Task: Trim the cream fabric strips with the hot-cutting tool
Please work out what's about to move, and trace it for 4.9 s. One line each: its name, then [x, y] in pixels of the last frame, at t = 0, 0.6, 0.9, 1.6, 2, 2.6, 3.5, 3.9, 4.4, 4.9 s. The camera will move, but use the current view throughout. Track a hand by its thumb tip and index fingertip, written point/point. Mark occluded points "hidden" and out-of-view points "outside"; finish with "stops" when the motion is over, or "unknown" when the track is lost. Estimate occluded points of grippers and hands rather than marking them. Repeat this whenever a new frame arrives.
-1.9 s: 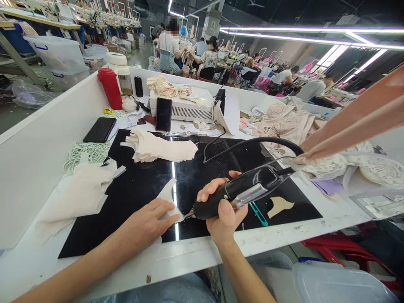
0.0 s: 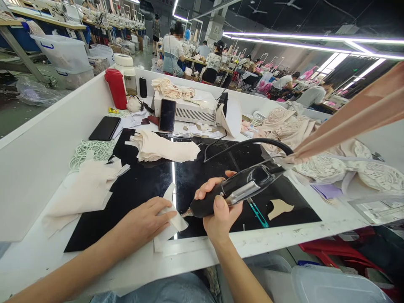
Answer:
black hot-cutting tool: [231, 189] [224, 184] [223, 180] [221, 183] [223, 183] [214, 178] [206, 171] [226, 174] [249, 164] [260, 161]
cream fabric piece: [170, 221] [170, 221] [170, 221] [167, 238] [170, 237] [170, 236] [170, 237] [169, 239] [166, 243] [168, 243]
left hand: [166, 219]/[177, 215] [165, 220]/[177, 215] [166, 220]/[177, 214] [168, 210]/[173, 211] [159, 214]/[167, 214] [159, 212]/[168, 213] [157, 212]/[168, 213] [158, 213]/[166, 212] [159, 211]/[160, 218] [165, 216]/[154, 219]
right hand: [215, 193]/[226, 175] [209, 186]/[221, 170] [208, 183]/[221, 167] [205, 185]/[217, 172] [205, 186]/[218, 171] [196, 177]/[208, 165] [187, 171]/[200, 160] [209, 176]/[225, 160] [231, 174]/[235, 179] [248, 193]/[248, 187]

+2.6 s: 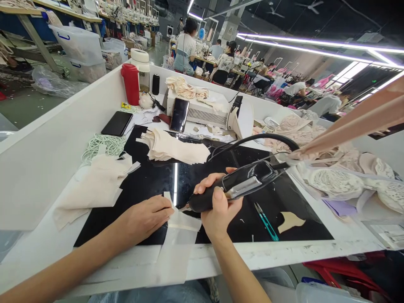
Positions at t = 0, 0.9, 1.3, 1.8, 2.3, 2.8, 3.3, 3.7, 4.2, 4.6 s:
black hot-cutting tool: [231, 185] [222, 177] [243, 183] [265, 173] [313, 174] stops
cream fabric piece: [178, 240] [177, 240] [177, 243] [173, 246] [177, 248] [168, 224] [181, 242] [189, 250] [190, 260] [185, 258]
teal thread snips: [267, 223] [267, 223] [267, 223] [267, 223] [267, 223] [259, 212] [267, 228] [229, 238] [222, 243] [215, 243]
left hand: [168, 214]/[176, 216] [166, 213]/[176, 216] [167, 214]/[174, 214] [167, 212]/[168, 219] [176, 219]/[164, 221] [183, 204]/[173, 203] [195, 205]/[187, 207] [201, 216]/[195, 218] [210, 249]/[196, 241] [204, 242]/[195, 250]
right hand: [215, 184]/[227, 172] [205, 176]/[218, 165] [229, 184]/[245, 168] [249, 183]/[252, 188] [261, 204]/[262, 197] [257, 213]/[258, 206] [263, 229]/[257, 233] [224, 241]/[211, 226] [215, 237]/[204, 245] [223, 248]/[204, 233]

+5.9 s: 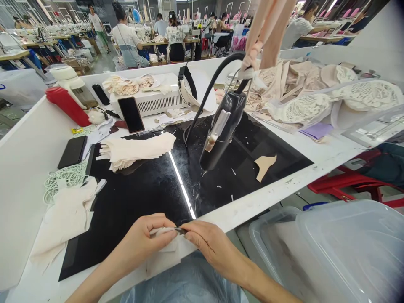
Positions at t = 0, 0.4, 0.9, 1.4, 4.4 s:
cream fabric piece: [163, 249] [163, 250] [163, 253] [163, 253] [139, 202]
teal thread snips: [181, 231] [180, 231] [178, 234] [181, 233] [230, 179]
left hand: [176, 231]/[177, 241] [175, 232]/[177, 241] [176, 235]/[179, 244] [177, 236]/[180, 245] [114, 190]/[123, 194]

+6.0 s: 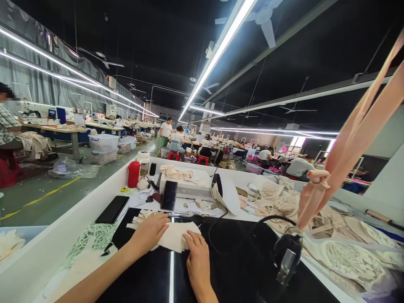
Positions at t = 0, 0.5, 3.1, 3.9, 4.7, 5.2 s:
cream fabric piece: hidden hidden hidden [151, 287] [139, 299] outside
left hand: [166, 225]/[170, 223] [158, 230]/[163, 222] unknown
right hand: [197, 255]/[182, 235] [195, 257]/[180, 238] [177, 255]/[167, 251] [174, 249]/[169, 257] [153, 291]/[156, 293] outside

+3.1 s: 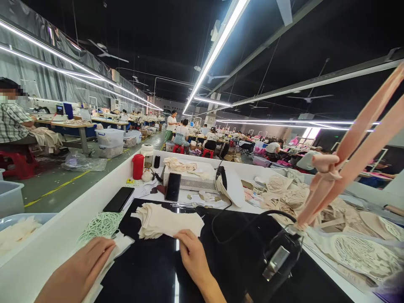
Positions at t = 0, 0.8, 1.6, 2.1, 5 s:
cream fabric piece: hidden [154, 271] [143, 281] [141, 292] outside
right hand: [180, 243]/[170, 239] [176, 238]/[172, 244] [156, 275]/[160, 276] [158, 290]/[153, 287] unknown

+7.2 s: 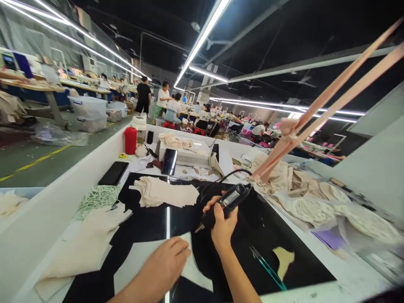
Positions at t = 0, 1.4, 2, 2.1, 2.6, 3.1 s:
black hot-cutting tool: [225, 205] [226, 200] [225, 199] stops
left hand: [182, 258]/[192, 257] [182, 236]/[182, 239] [182, 239]/[184, 238] [182, 238]/[185, 235] [182, 238]/[187, 231] [181, 239]/[187, 231]
right hand: [215, 201]/[224, 194] [211, 203]/[215, 205] [210, 201]/[215, 201] [210, 200]/[214, 200] [212, 201]/[215, 200] [208, 202]/[211, 200]

